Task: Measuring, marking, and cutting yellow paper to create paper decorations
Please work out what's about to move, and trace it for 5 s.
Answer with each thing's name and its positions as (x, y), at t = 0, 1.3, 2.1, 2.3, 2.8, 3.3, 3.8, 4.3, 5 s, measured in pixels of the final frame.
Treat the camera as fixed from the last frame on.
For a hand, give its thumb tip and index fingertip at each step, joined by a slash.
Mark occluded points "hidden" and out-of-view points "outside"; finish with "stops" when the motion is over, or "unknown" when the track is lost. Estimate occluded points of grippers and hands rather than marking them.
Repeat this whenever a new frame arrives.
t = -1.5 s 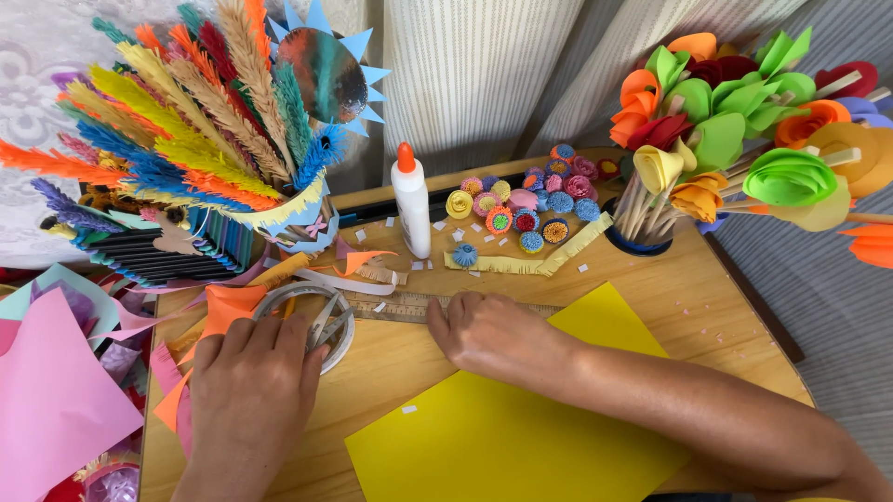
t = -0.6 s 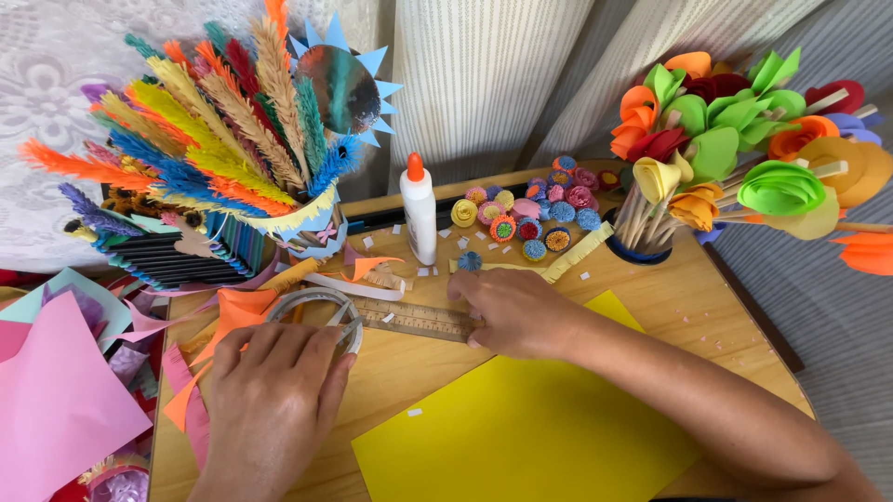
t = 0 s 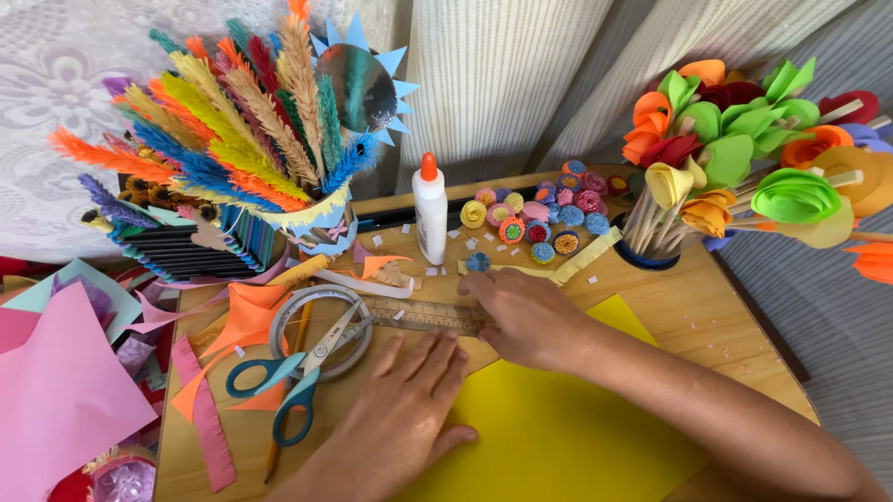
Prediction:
clear plastic ruler: (449, 319) (427, 303) (550, 277) (656, 255) (571, 353) (565, 345) (565, 345) (556, 320) (581, 329)
yellow paper sheet: (544, 425) (552, 398) (552, 401) (560, 397) (552, 401) (545, 405) (550, 407) (553, 398) (549, 404)
left hand: (476, 434)/(465, 356) (476, 342)/(473, 348) (479, 294)/(495, 289) (530, 280)/(549, 267) (552, 384)/(533, 363) (386, 344)/(396, 321) (456, 386)/(464, 324) (478, 380)/(478, 333) (452, 398)/(441, 343)
right hand: (486, 334)/(468, 297) (556, 481)/(469, 463) (541, 501)/(464, 452) (523, 492)/(461, 411) (505, 467)/(497, 431) (497, 454)/(481, 419) (501, 462)/(487, 419) (505, 437)/(491, 395) (499, 447)/(490, 388)

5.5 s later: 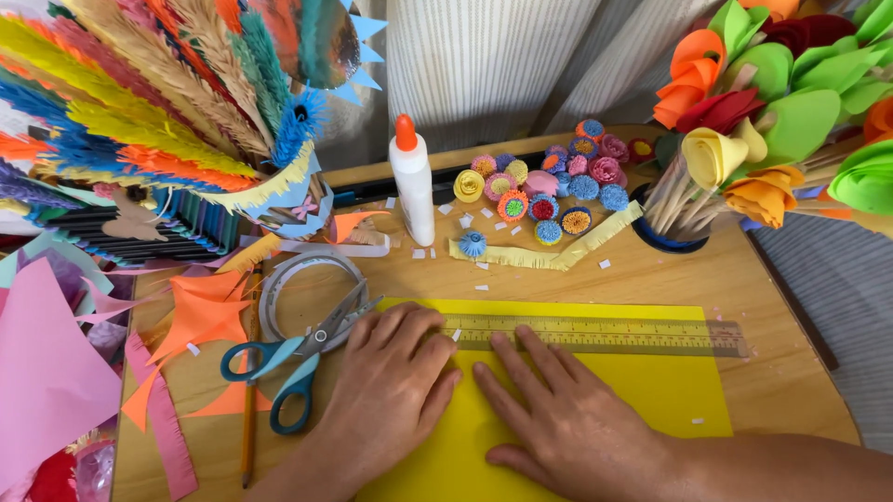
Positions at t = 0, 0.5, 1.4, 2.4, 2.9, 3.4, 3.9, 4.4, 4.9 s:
clear plastic ruler: (575, 335) (565, 331) (537, 320) (535, 315) stops
left hand: (455, 368)/(444, 356) (417, 346)/(394, 328) (319, 317)/(340, 327) (408, 352)/(404, 342) (428, 374)/(414, 338) (426, 373)/(394, 332) (419, 377)/(388, 333) (417, 381)/(393, 332) (429, 395)/(400, 328)
right hand: (485, 458)/(478, 370) (482, 458)/(474, 371) (478, 458)/(450, 366) (485, 470)/(468, 369) (491, 471)/(472, 368) (495, 471)/(475, 368) (493, 470)/(474, 367) (494, 471)/(472, 368) (491, 468)/(467, 364)

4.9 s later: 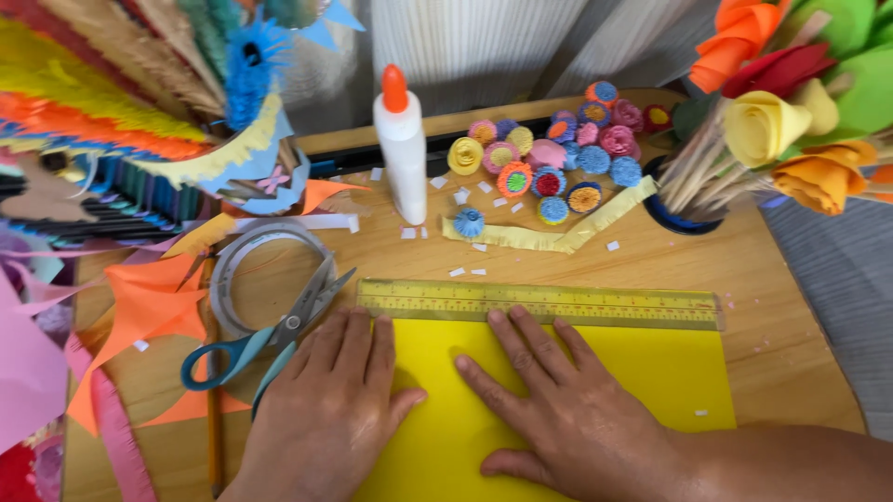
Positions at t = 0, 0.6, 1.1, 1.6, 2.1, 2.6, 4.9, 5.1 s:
orange pencil: (214, 379) (214, 379) (214, 379) (214, 379) (214, 379) (214, 379) (154, 458) (138, 456)
left hand: (417, 392)/(384, 322) (423, 383)/(380, 310) (424, 384)/(379, 311) (424, 383)/(381, 311) (419, 389)/(381, 315) (414, 392)/(374, 324) outside outside/(186, 495)
right hand: (483, 469)/(459, 362) (479, 466)/(458, 353) (481, 468)/(459, 354) (480, 467)/(459, 356) (506, 464)/(488, 352) (609, 350)/(539, 312) (565, 300)/(526, 291) (566, 300)/(527, 292)

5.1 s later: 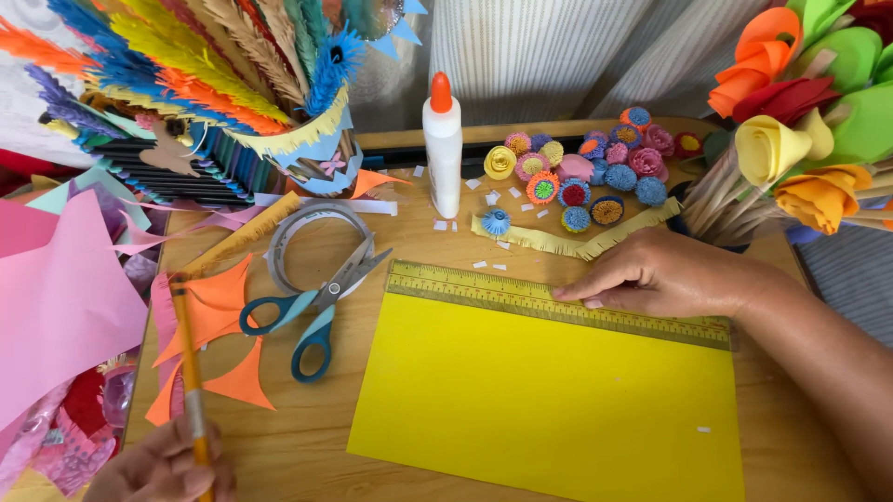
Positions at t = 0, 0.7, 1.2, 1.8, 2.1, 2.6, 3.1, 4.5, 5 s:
orange pencil: (194, 397) (490, 321) (667, 340) (685, 343) (688, 345) (691, 345) (643, 329) (431, 263) (379, 247)
left hand: (214, 470)/(227, 439) (589, 358)/(570, 361) (723, 348)/(727, 345) (731, 346)/(733, 345) (732, 344)/(733, 344) (735, 346)/(734, 343) (690, 339)/(688, 338) (476, 287)/(470, 293) (425, 273)/(415, 284)
right hand: (590, 309)/(553, 298) (596, 306)/(564, 298) (620, 306)/(584, 309) (629, 303)/(575, 305) (622, 302)/(574, 304) (625, 297)/(572, 303) (622, 308)/(599, 312) (594, 305)/(563, 298) (623, 301)/(559, 304)

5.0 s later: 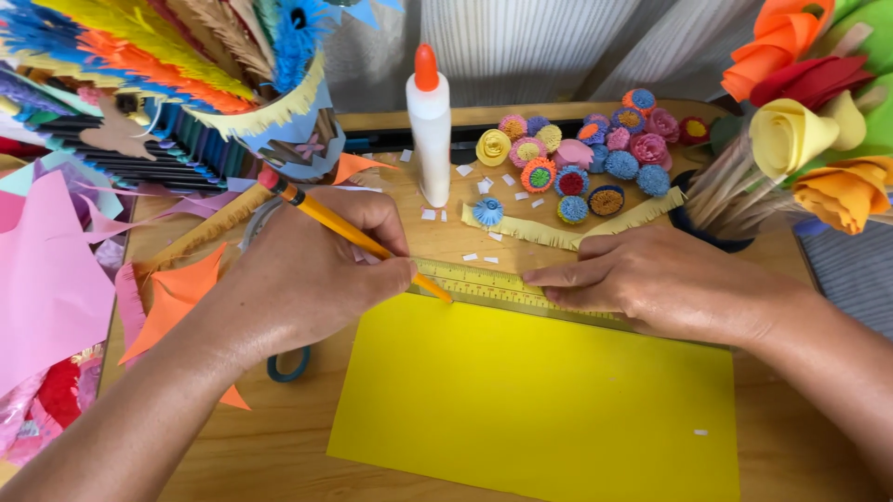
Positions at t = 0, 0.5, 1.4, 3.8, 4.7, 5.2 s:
clear plastic ruler: (544, 297) (544, 297) (537, 299) (523, 291) stops
yellow paper sheet: (541, 382) (541, 382) (541, 382) (563, 415) (513, 351) (513, 365)
orange pencil: (356, 236) (269, 217) (277, 209) hidden hidden hidden
teal-handled scissors: (290, 356) (290, 356) (290, 356) (290, 356) (290, 356) (285, 307)
left hand: (404, 265)/(393, 277) (323, 258)/(317, 265) (278, 252)/(237, 281) (473, 452)/(474, 445) (320, 388)/(305, 360) (291, 356)/(262, 305)
right hand: (618, 295)/(551, 297) (618, 296)/(548, 297) (578, 324)/(556, 289) outside/(818, 421) (677, 380)/(662, 314) (703, 339)/(669, 322)

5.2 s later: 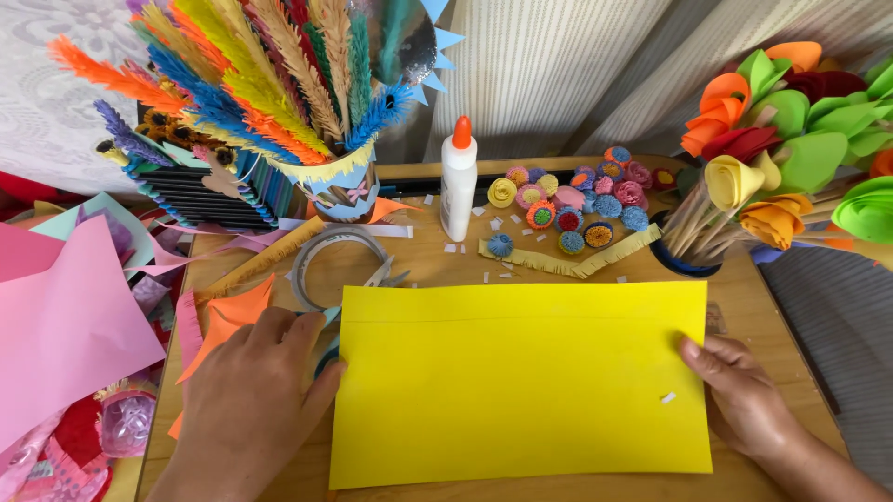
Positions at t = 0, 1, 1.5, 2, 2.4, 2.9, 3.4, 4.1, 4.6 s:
yellow paper sheet: (522, 382) (571, 358) (579, 361) stops
teal-handled scissors: (332, 323) (266, 319) (319, 307) (329, 305) stops
left hand: (336, 366)/(313, 322) (247, 359)/(274, 300) (256, 344)/(323, 280) (272, 341)/(337, 279) (272, 339)/(338, 282) (269, 339)/(337, 279) (264, 341)/(331, 284) (261, 333)/(327, 303) (257, 324)/(329, 288)
right hand: (684, 347)/(655, 336) (720, 342)/(713, 304) (727, 340)/(720, 304) (726, 339)/(725, 282) (728, 336)/(727, 279) (727, 339)/(728, 279) (729, 339)/(730, 282) stops

